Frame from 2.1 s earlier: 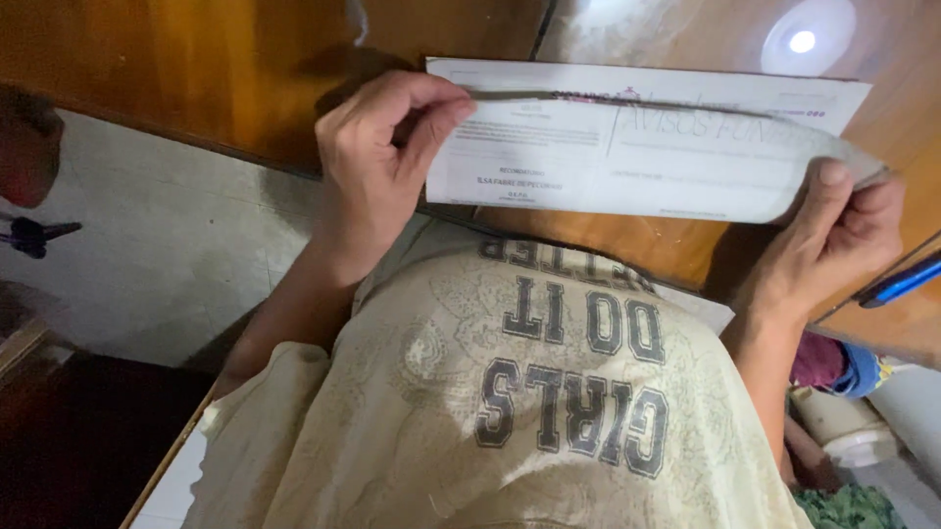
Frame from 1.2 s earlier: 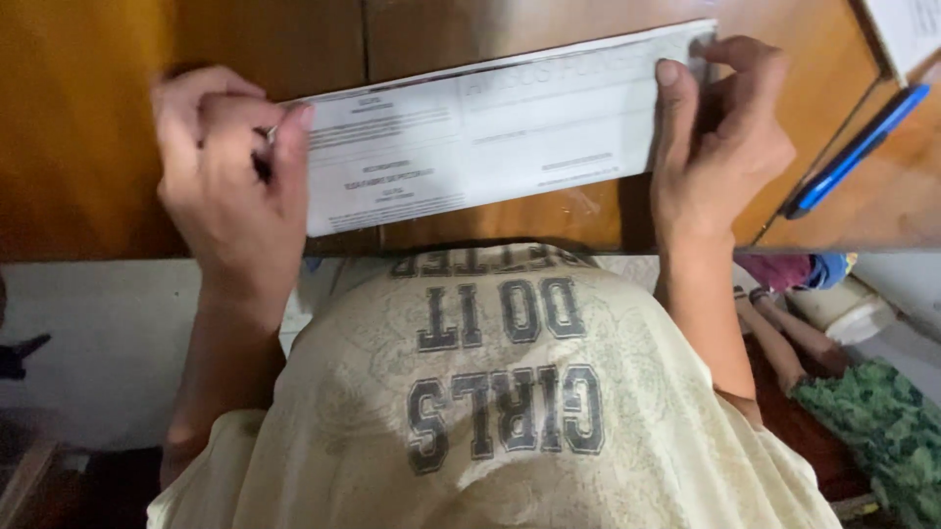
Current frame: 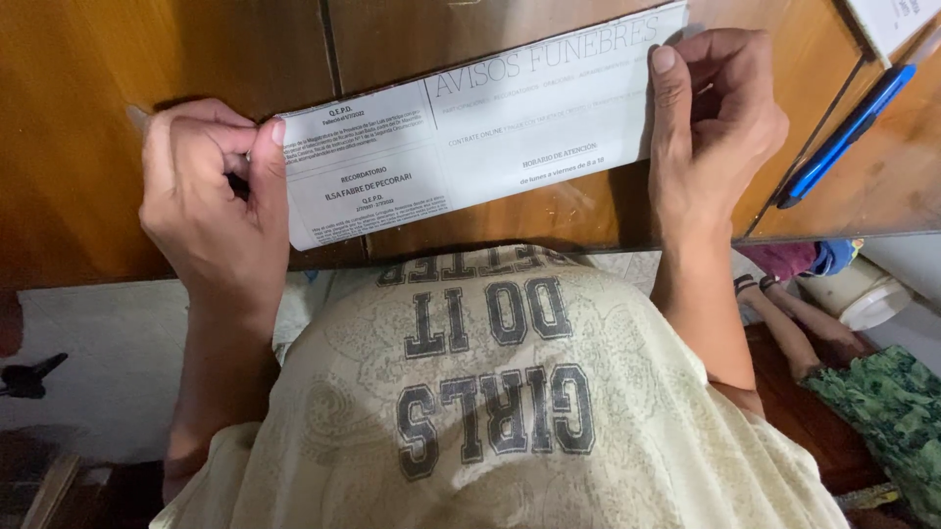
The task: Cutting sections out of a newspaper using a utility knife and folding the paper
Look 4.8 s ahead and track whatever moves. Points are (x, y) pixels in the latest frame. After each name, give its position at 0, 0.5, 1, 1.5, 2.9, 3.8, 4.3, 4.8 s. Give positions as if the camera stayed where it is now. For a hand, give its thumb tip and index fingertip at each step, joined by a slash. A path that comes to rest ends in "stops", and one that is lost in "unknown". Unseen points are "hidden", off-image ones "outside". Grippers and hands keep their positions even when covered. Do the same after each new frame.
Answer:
small folded newspaper sheet headed Avisos Funebres: (470, 132) (467, 130) (465, 133) (485, 127) (480, 106) (469, 120) (478, 120) (467, 124)
left hand: (267, 116)/(249, 150) (264, 117)/(251, 150) (263, 121)/(250, 156) (339, 132)/(354, 101) (472, 175)/(374, 65) (438, 204)/(427, 166) (354, 212)/(358, 176) (267, 228)/(284, 203)
right hand: (670, 45)/(681, 64) (662, 58)/(662, 43) (656, 55)/(667, 35) (649, 56)/(658, 35) (506, 157)/(649, 30) (473, 199)/(488, 189) (563, 186)/(579, 182) (627, 163)/(647, 156)

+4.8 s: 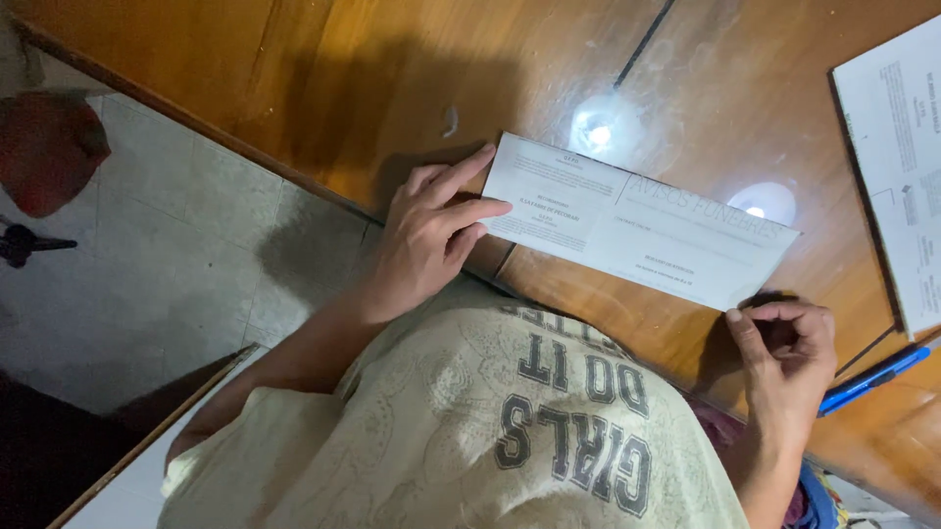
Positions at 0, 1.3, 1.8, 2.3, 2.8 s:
left hand: (473, 218)/(506, 208) (385, 20)/(402, 1) (398, 25)/(389, 3) unknown
right hand: (734, 312)/(756, 314) (784, 293)/(797, 298) (782, 296)/(796, 298) (781, 296)/(794, 298) (776, 306)/(785, 310)

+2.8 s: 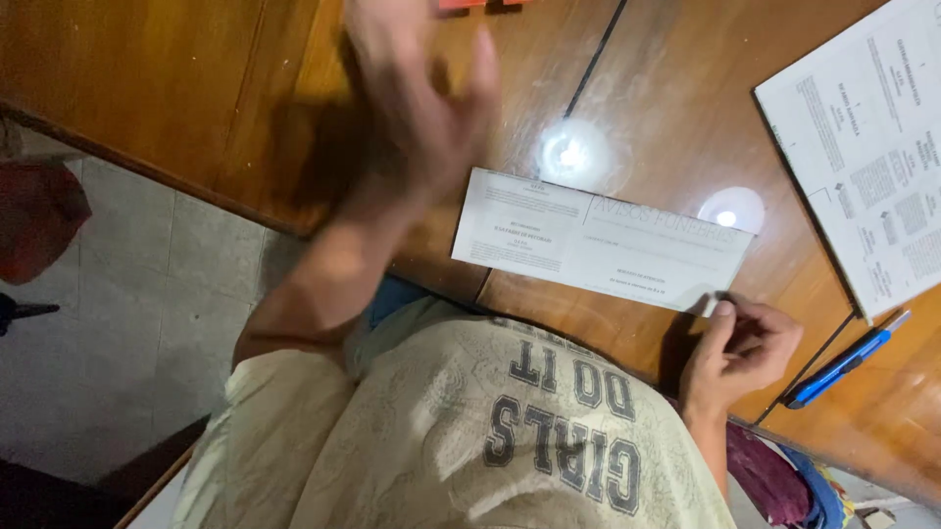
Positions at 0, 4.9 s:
small folded newspaper sheet headed Avisos Funebres: (601, 241) (558, 221)
blue utility knife: (841, 366) (641, 276)
left hand: (505, 81)/(513, 97) (669, 245)/(672, 246)
right hand: (728, 304)/(736, 308) (629, 272)/(625, 262)

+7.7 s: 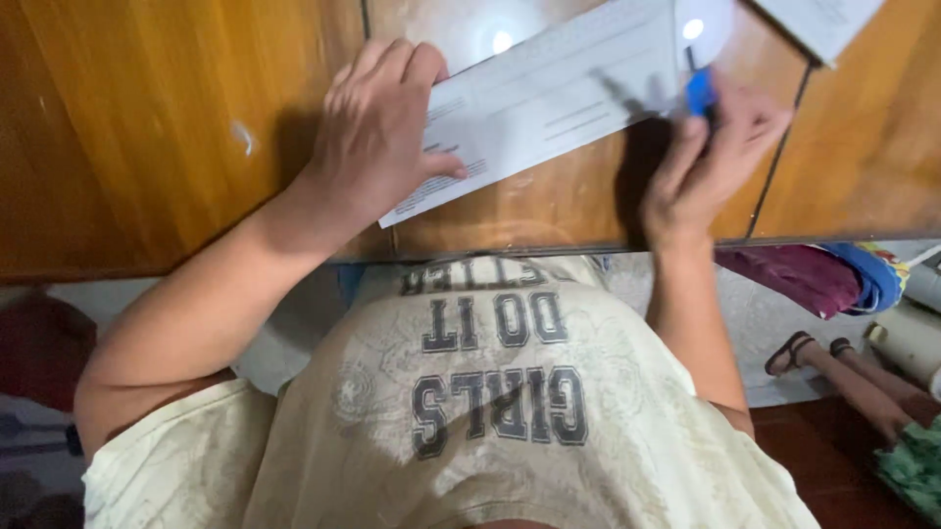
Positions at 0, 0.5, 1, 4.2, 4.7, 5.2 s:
blue utility knife: (701, 100) (831, 70) (749, 209) (682, 124) (712, 130) hidden
large newspaper spread with color photos: (826, 22) (826, 22) (618, 22) (443, 115) (446, 100) (448, 153)
right hand: (688, 114)/(709, 80) (804, 53)/(823, 22) (684, 172)/(719, 211) (664, 124)/(695, 124) (695, 124)/(715, 121) (740, 133)/(780, 106)

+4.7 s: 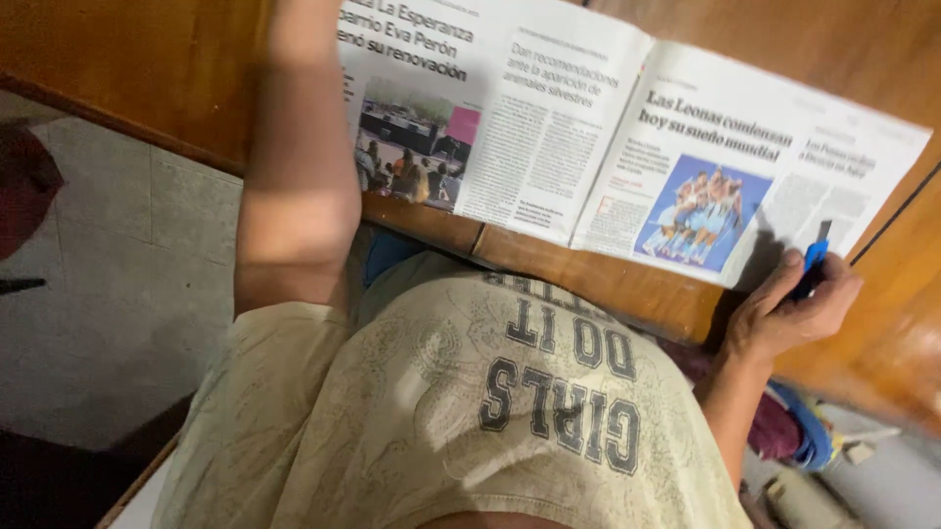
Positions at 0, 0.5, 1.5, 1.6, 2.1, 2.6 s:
large newspaper spread with color photos: (610, 144) (586, 191) (552, 219) (551, 225) (560, 216) (580, 199)
right hand: (802, 254)/(814, 258) (819, 275)/(866, 268) (703, 336)/(709, 321) (702, 339)/(715, 324) (714, 334)/(726, 322) (822, 301)/(811, 302)

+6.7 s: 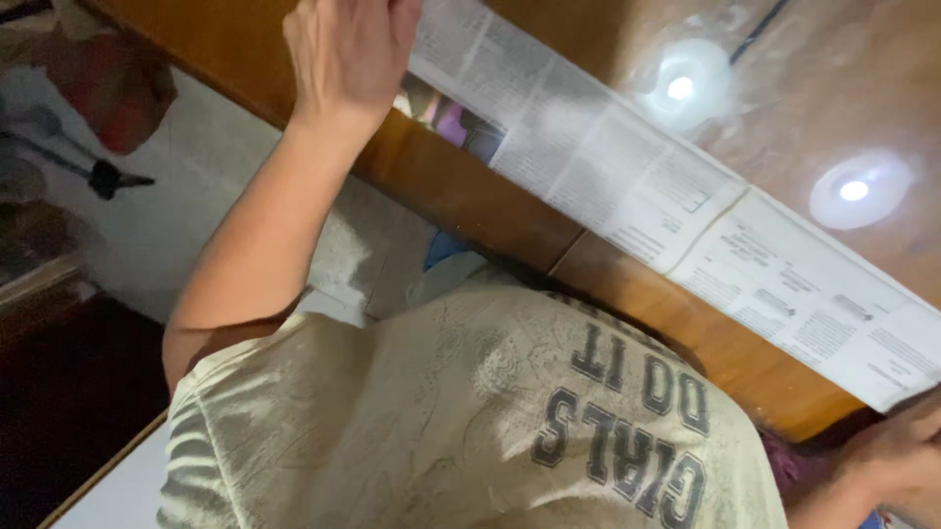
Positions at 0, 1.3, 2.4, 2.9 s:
large newspaper spread with color photos: (706, 232) (704, 230) (702, 212) (698, 221)
left hand: outside (573, 172)/(459, 11) (593, 234)/(632, 224) (609, 289)/(661, 263)
right hand: (915, 422)/outside (814, 346)/outside (800, 343)/outside (829, 365)/outside

